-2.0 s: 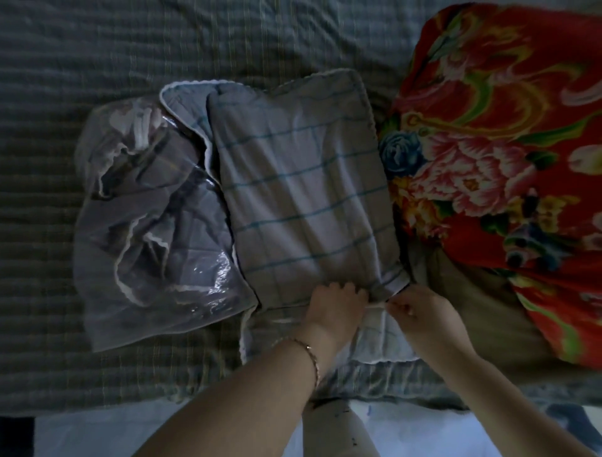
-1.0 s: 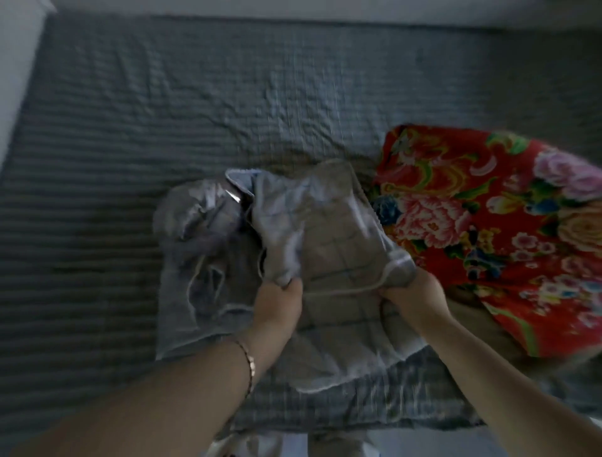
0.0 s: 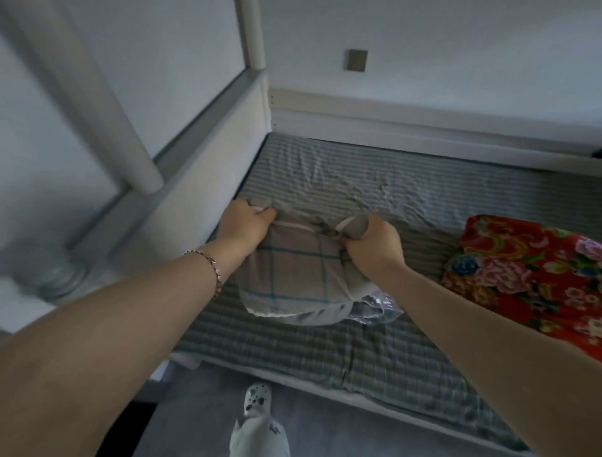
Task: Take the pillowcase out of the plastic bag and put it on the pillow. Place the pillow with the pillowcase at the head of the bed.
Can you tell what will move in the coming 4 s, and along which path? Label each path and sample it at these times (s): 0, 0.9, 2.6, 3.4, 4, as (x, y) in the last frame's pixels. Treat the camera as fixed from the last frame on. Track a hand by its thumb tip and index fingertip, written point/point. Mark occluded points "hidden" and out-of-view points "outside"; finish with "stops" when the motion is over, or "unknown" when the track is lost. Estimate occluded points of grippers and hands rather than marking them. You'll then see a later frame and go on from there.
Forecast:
pillow in grey and blue checked case: (299, 273) (246, 235) (250, 232) (233, 244) (245, 240)
clear plastic bag of linens: (374, 307) (374, 307) (374, 307) (374, 307) (358, 291)
left hand: (273, 205)/(268, 209) (234, 187)/(234, 191) (230, 190)/(221, 192) (183, 270)/(175, 269) (259, 265)/(258, 268)
right hand: (345, 235)/(342, 231) (270, 204)/(287, 216) (273, 203)/(279, 206) (243, 290)/(247, 305) (316, 302)/(313, 304)

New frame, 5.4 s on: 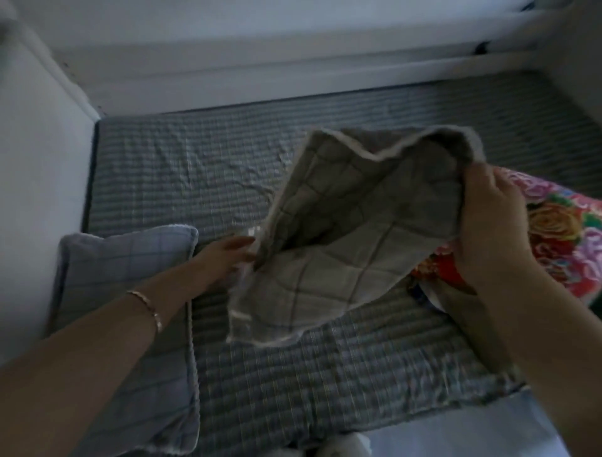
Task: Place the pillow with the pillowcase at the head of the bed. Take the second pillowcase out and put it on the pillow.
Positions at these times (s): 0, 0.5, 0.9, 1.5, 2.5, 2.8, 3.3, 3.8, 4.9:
clear plastic bag of linens: (243, 259) (286, 268) stops
grey checked pillowcase with white trim: (362, 231) (351, 326) (385, 289) (356, 290) (367, 332) (362, 335) (395, 308) (399, 261) (397, 252)
flat red floral pillow: (546, 236) (546, 236) (546, 236) (546, 236) (546, 236) (546, 236) (546, 236) (546, 236) (533, 215)
left hand: (253, 253)/(261, 243) (353, 302)/(354, 272) (313, 250)/(308, 269) (348, 212)/(371, 143) (386, 223)/(392, 233) (296, 253)/(305, 255) (341, 279)/(346, 246) (334, 223)/(339, 191) (393, 225)/(388, 216)
right hand: (458, 160)/(439, 186) (347, 314)/(344, 281) (503, 191)/(496, 177) (435, 276)/(403, 278) (367, 271)/(377, 288) (388, 295)/(378, 285) (482, 256)/(479, 259) (495, 249)/(515, 186) (472, 251)/(462, 239)

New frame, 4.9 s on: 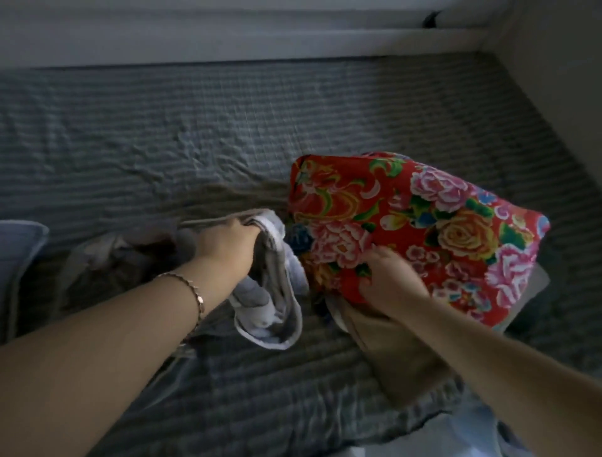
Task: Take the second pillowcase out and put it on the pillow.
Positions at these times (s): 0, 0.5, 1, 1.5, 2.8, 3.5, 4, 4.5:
grey checked pillowcase with white trim: (259, 278) (279, 275) (270, 275) (254, 285) (212, 277) (212, 268) (215, 242) (215, 254)
flat red floral pillow: (419, 236) (419, 236) (409, 255) (388, 252) (289, 320) (296, 331) (323, 332) (304, 336)
left hand: (251, 241)/(254, 227) (280, 265)/(274, 259) (268, 265)/(266, 263) (241, 264)/(233, 269) (235, 296)/(232, 304) (148, 218)/(151, 211) (135, 189)/(135, 175) (219, 260)/(222, 254)
right hand: (358, 275)/(352, 257) (385, 206)/(394, 172) (343, 306)/(347, 267) (364, 278)/(366, 279) (243, 333)/(275, 293) (307, 321)/(316, 286) (353, 326)/(359, 282) (329, 338)/(325, 286)

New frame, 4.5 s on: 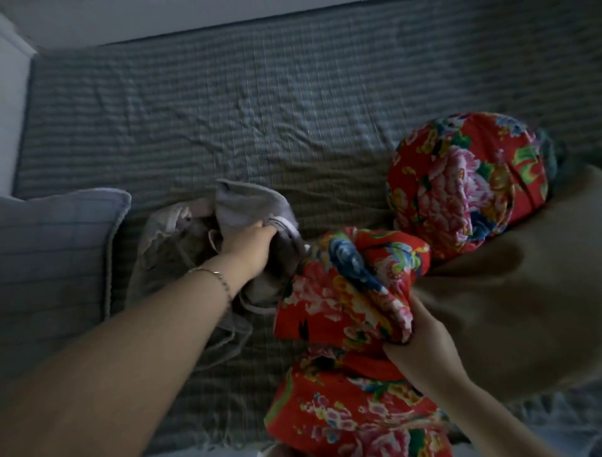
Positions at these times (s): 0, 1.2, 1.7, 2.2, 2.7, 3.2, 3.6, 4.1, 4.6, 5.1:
grey checked pillowcase with white trim: (263, 231) (332, 239) (332, 258) (339, 258) (331, 243) (339, 240) (343, 230) (343, 245) (326, 264) (328, 250)
flat red floral pillow: (353, 349) (358, 357) (362, 370) (361, 369) (362, 350) (357, 330) (355, 332) (362, 349) (375, 343) (375, 343)
left hand: (267, 238)/(272, 231) (255, 261)/(257, 261) (329, 306)/(326, 308) (286, 300)/(279, 287) (352, 239)/(347, 240) (265, 267)/(261, 259) (320, 238)/(311, 257) (344, 244)/(329, 255) (355, 315)/(367, 313) (365, 285)/(374, 284)
right hand: (384, 341)/(383, 279) (391, 318)/(394, 302) (399, 303)/(407, 307) (378, 312)/(385, 304) (340, 283)/(383, 248) (356, 264)/(359, 262) (337, 286)/(335, 269) (331, 306)/(327, 279) (357, 287)/(358, 278) (370, 274)/(370, 252)

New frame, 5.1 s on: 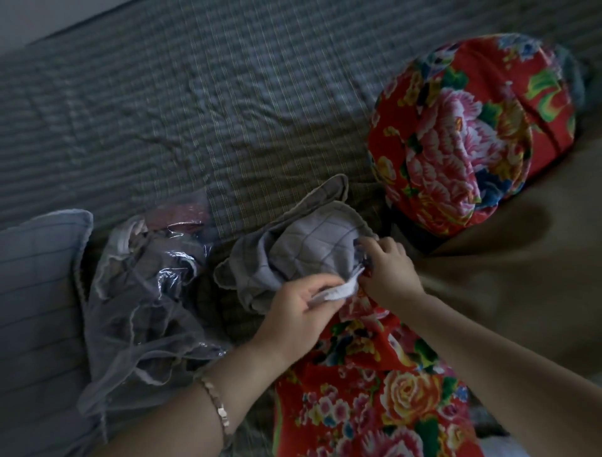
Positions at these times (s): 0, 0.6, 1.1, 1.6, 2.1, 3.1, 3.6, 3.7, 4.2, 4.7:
grey checked pillowcase with white trim: (301, 250) (325, 268) (327, 248) (332, 247) (349, 234) (347, 219) (351, 225) (352, 225) (342, 223) outside
flat red floral pillow: (367, 382) (367, 382) (367, 382) (367, 382) (367, 382) (368, 357) (360, 348) (357, 346) (399, 452) hidden
left hand: (345, 294)/(355, 293) (328, 244)/(332, 217) (304, 245)/(303, 230) (321, 242)/(317, 250) (309, 297)/(309, 268) (370, 364)/(379, 340) (317, 251)/(301, 229) (300, 246)/(295, 232) (269, 261)/(263, 257) outside
right hand: (360, 266)/(357, 239) (368, 309)/(351, 287) (407, 326)/(400, 313) (407, 322)/(406, 310) (427, 323)/(423, 312) (336, 320)/(372, 312) (367, 320)/(409, 307) (371, 319)/(392, 314) (400, 360)/(397, 336) outside

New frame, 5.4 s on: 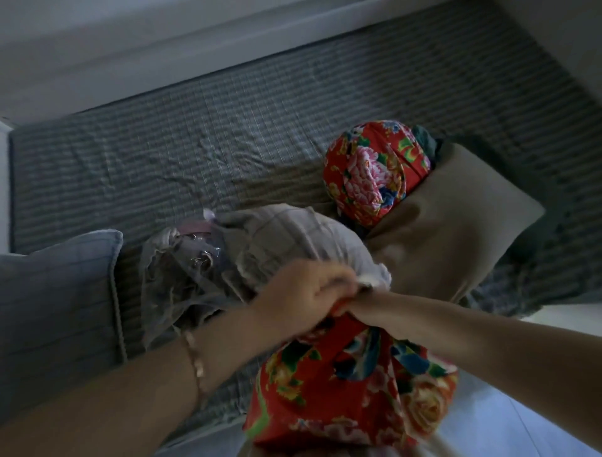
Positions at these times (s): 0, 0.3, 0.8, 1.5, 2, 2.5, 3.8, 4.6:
grey checked pillowcase with white trim: (301, 245) (310, 255) (327, 260) (307, 272) (267, 294) (272, 295) (323, 258) (328, 250)
flat red floral pillow: (348, 363) (344, 360) (341, 369) (352, 364) (348, 363) (352, 369) (347, 353) (360, 335)
left hand: (357, 275)/(357, 288) (296, 318)/(284, 330) (346, 271)/(341, 255) (346, 249)/(348, 250) (336, 254)/(316, 258) (357, 258)/(344, 258) (260, 255)/(267, 247) (315, 293)/(308, 312)
right hand: (332, 305)/(332, 302) (333, 316)/(349, 296) (321, 340)/(320, 306) (323, 350)/(330, 296) (322, 362)/(316, 297) (322, 366)/(305, 299) (345, 330)/(349, 310) (383, 270)/(381, 270)

